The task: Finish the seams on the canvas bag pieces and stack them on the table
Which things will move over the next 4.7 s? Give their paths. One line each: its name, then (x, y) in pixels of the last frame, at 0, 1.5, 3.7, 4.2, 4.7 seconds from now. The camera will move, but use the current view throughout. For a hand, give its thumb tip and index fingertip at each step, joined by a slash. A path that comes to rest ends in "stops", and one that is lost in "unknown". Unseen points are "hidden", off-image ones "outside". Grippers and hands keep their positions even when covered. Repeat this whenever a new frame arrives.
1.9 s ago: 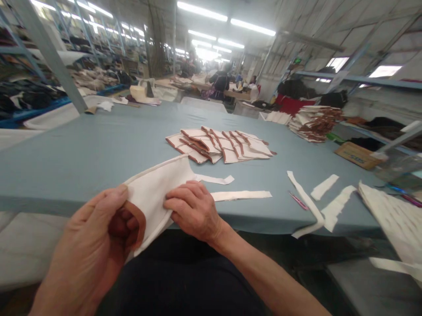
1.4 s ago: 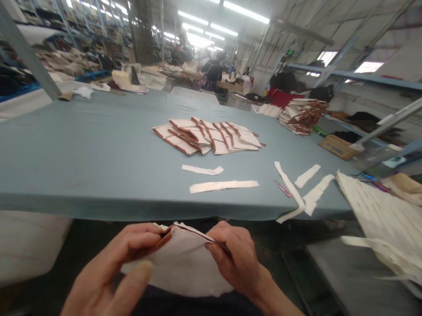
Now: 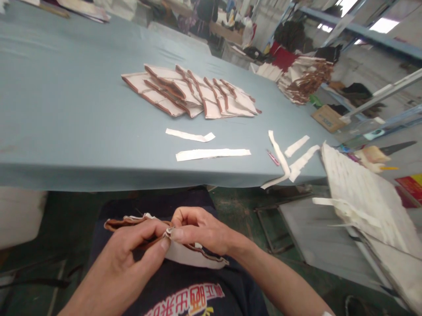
cream canvas bag piece with brown lining: (173, 248) (158, 246) hidden hidden hidden
short white fabric strip: (191, 136) (191, 136) (189, 138) (185, 128) (175, 163)
right hand: (157, 245)/(180, 235) (159, 235)/(171, 235) (206, 137)/(211, 135) (195, 121)/(198, 123) (180, 138)/(195, 138)

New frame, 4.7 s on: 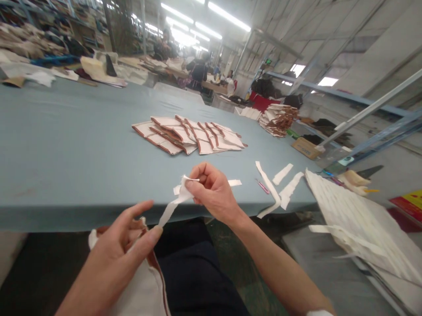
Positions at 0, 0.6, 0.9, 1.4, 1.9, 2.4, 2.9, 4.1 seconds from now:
cream canvas bag piece with brown lining: hidden (173, 288) (172, 293) (149, 297) (151, 304) (158, 310) (157, 314) (131, 266)
short white fabric strip: (176, 200) (176, 225) (167, 222) (171, 235) (170, 244) (159, 248) (152, 263) (150, 260)
right hand: (181, 182)/(192, 180) (155, 211)/(167, 193) (153, 226)/(163, 201) (157, 242)/(156, 220) (159, 252)/(160, 226) (145, 262)/(158, 258) (148, 245)/(157, 250) (157, 248)/(164, 260)

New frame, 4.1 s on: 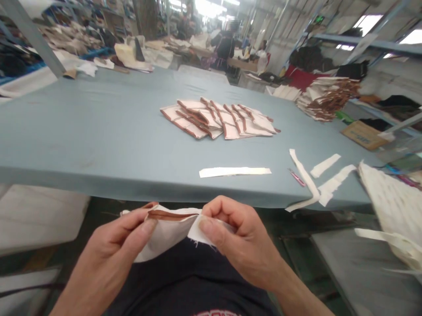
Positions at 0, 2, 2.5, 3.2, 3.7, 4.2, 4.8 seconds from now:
cream canvas bag piece with brown lining: (168, 233) (183, 240) (176, 240) (177, 258) (174, 244) (175, 255) (191, 270)
short white fabric strip: (200, 230) (196, 224) (194, 227) (192, 259) (197, 274) (201, 297) (186, 282)
right hand: (192, 221)/(197, 232) (177, 219)/(185, 220) (174, 225)/(187, 225) (167, 249)/(187, 248) (162, 255)/(191, 256) (172, 242)/(190, 262) (195, 216)/(202, 225)

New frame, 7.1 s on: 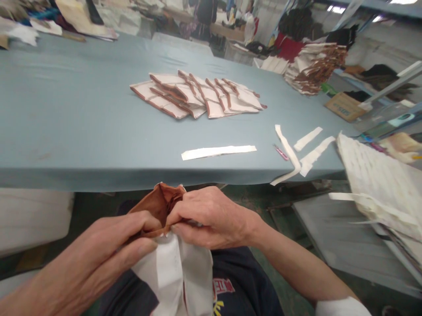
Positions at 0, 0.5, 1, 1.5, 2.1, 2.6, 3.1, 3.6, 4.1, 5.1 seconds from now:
cream canvas bag piece with brown lining: (181, 259) (184, 258) (171, 260) (164, 275) (177, 261) (185, 254) (183, 252) (177, 256) (160, 263) (153, 262)
short white fabric strip: (169, 266) (168, 293) hidden hidden hidden hidden hidden hidden hidden hidden
left hand: (153, 227)/(153, 248) (162, 242)/(147, 274) unknown
right hand: (172, 226)/(169, 233) (176, 248)/(183, 248) (175, 228)/(184, 218) (157, 250)/(184, 232) (168, 223)/(184, 218) (186, 213)/(186, 211) (183, 213)/(196, 210) (175, 223)/(192, 214) (174, 218)/(177, 218) (170, 202)/(176, 211)

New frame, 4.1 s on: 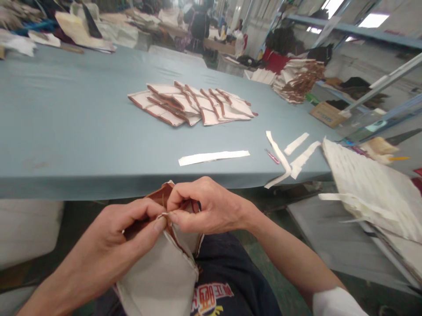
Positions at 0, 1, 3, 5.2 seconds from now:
cream canvas bag piece with brown lining: (162, 263) (154, 265) (176, 259) (180, 247)
left hand: (162, 219)/(160, 237) (162, 218)/(151, 238) (151, 228)/(159, 228) (170, 213)/(165, 242)
right hand: (174, 220)/(177, 220) (170, 205)/(175, 215) (175, 222)/(174, 223) (165, 229)/(180, 224)

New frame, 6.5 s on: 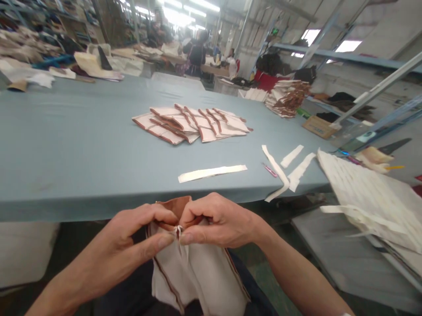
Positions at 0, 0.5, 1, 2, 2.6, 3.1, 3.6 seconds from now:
cream canvas bag piece with brown lining: (191, 263) (189, 267) (190, 264) (178, 267) (173, 281) (178, 277) (170, 274)
left hand: (168, 229)/(173, 228) (172, 232)/(180, 245) (177, 228)/(176, 246) (166, 228)/(155, 249) (156, 241)/(152, 262) (154, 244)/(155, 258) (132, 256)/(176, 255)
right hand: (175, 245)/(189, 240) (171, 253)/(190, 235) (181, 237)/(190, 231) (174, 240)/(181, 236) (166, 247)/(174, 245) (167, 243)/(176, 242) (158, 248)/(169, 246)

